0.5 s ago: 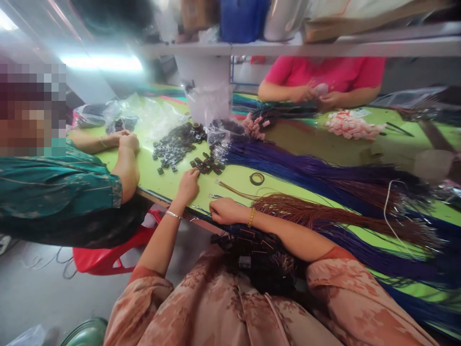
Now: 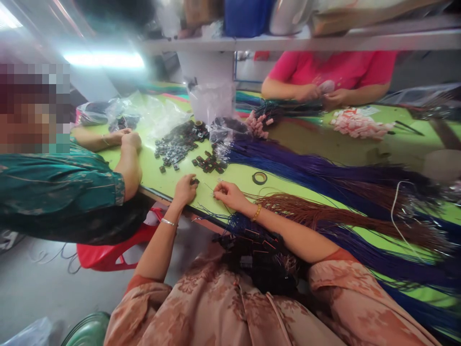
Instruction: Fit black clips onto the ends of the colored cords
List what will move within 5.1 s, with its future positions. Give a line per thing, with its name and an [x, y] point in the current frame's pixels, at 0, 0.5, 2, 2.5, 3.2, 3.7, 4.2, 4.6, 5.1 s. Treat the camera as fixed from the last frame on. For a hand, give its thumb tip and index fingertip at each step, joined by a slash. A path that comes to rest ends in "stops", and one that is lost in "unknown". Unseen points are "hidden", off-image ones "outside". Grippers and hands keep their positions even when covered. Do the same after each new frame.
small black clip: [194, 182] [176, 173] [212, 193] [208, 197] [208, 198] [212, 197] [213, 196] [214, 197] [217, 196]
left hand: [196, 185]/[197, 177] [176, 172]/[173, 171] [212, 190]/[212, 189] [208, 198]/[208, 194] [210, 200]/[209, 193] [212, 197]/[210, 191] [212, 196]/[212, 190] [214, 195]/[214, 190] [218, 193]/[215, 191]
right hand: [216, 195]/[215, 194] [219, 179]/[221, 180] [215, 196]/[215, 196] [221, 188]/[221, 192] [226, 194]/[226, 195] [220, 192]/[220, 194] [221, 197]/[221, 197] stops

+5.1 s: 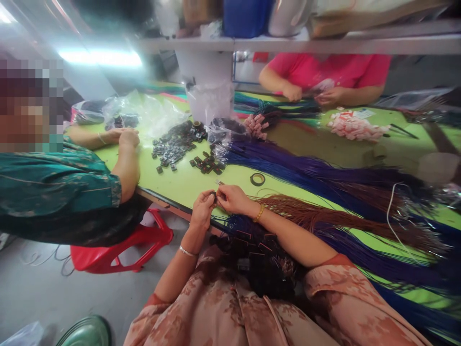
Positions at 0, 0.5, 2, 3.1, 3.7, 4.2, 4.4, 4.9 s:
bunch of dark blue cords: [238, 224] [237, 222] [235, 221] [237, 222] [248, 220] [236, 228] [235, 227] [236, 223]
left hand: [215, 194]/[212, 192] [215, 195]/[213, 192] [212, 196]/[212, 192] [217, 195]/[214, 192] [244, 215]/[247, 204] [215, 186]/[219, 180] [201, 171]/[203, 168] [200, 179]/[202, 170]
right hand: [219, 199]/[218, 200] [231, 185]/[230, 186] [219, 195]/[221, 198] [220, 196]/[221, 198] [218, 198]/[218, 201] [210, 212]/[211, 212] [212, 209]/[210, 209] [212, 196]/[210, 195]

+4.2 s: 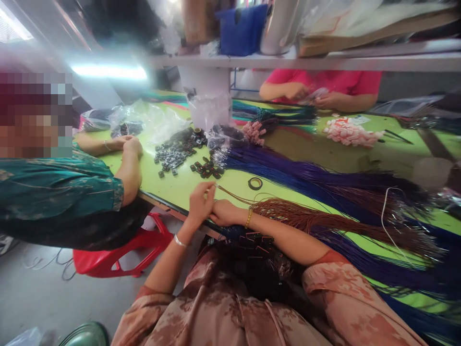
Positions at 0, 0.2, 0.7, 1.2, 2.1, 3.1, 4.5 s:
small black clip: hidden [202, 174] [200, 179] [204, 191] [208, 197] [208, 198] [213, 205]
left hand: [215, 190]/[218, 185] [202, 176]/[203, 173] [201, 184]/[203, 175] [204, 193]/[203, 184] [209, 201]/[207, 191] [210, 200]/[206, 194] [212, 204]/[211, 200]
right hand: [210, 216]/[211, 216] [211, 213]/[210, 213] [212, 200]/[210, 199] [209, 190]/[212, 191] [215, 197]/[218, 201] [212, 202]/[213, 205] [220, 204]/[222, 207]

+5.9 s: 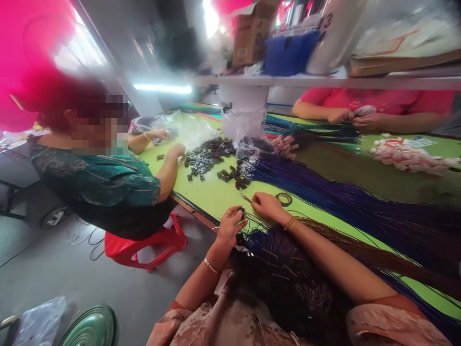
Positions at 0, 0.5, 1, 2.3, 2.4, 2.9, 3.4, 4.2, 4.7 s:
small black clip: [241, 212] [241, 212] [241, 212] [253, 221] hidden hidden hidden hidden hidden
small black clip: hidden hidden hidden hidden hidden hidden hidden [216, 183] [219, 203]
bunch of dark blue cords: [258, 241] [260, 240] [260, 240] [262, 241] [271, 242] [257, 240] [257, 242] stops
left hand: [244, 211]/[240, 209] [242, 211]/[239, 207] [241, 211]/[239, 208] [255, 223]/[254, 217] [269, 239]/[272, 230] [305, 292]/[293, 273] [283, 267]/[285, 251] [219, 183]/[220, 182] [219, 201]/[219, 196]
right hand: [254, 202]/[255, 202] [250, 194]/[249, 196] [249, 209]/[250, 213] [249, 207]/[249, 212] [242, 219]/[244, 221] [239, 214]/[239, 214] [240, 213]/[239, 211] [239, 212]/[237, 211] [232, 208]/[231, 210]

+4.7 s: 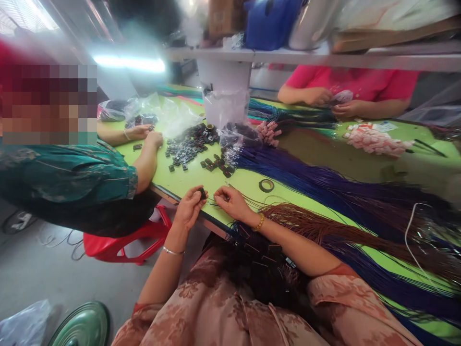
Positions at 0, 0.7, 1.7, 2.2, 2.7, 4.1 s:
small black clip: [202, 194] [210, 199] [212, 201] [216, 203] [216, 204] [221, 202]
left hand: [202, 192]/[202, 187] [209, 199]/[210, 191] [213, 200]/[211, 196] [216, 200]/[215, 197] [216, 202]/[215, 198] [222, 200]/[220, 197]
right hand: [216, 198]/[215, 200] [219, 202]/[221, 206] [224, 194]/[223, 195] [234, 196]/[234, 197] [234, 195]/[234, 193] [225, 203]/[225, 205]

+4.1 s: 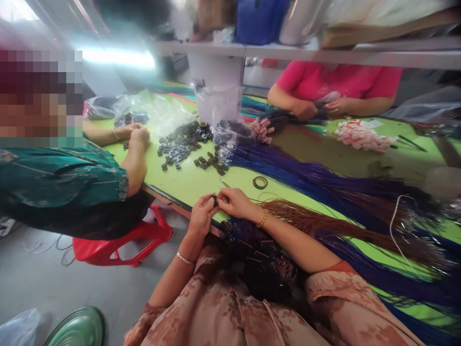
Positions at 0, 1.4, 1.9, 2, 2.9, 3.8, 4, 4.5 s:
small black clip: hidden hidden hidden hidden hidden hidden [202, 166] [194, 176]
left hand: [216, 198]/[214, 196] [215, 197]/[214, 196] [215, 197]/[215, 194] [215, 198]/[215, 195] [219, 199]/[215, 197] [223, 201]/[230, 193] [201, 173]/[207, 165] [195, 178]/[196, 173]
right hand: [220, 202]/[219, 203] [222, 189]/[221, 192] [221, 198]/[224, 199] stops

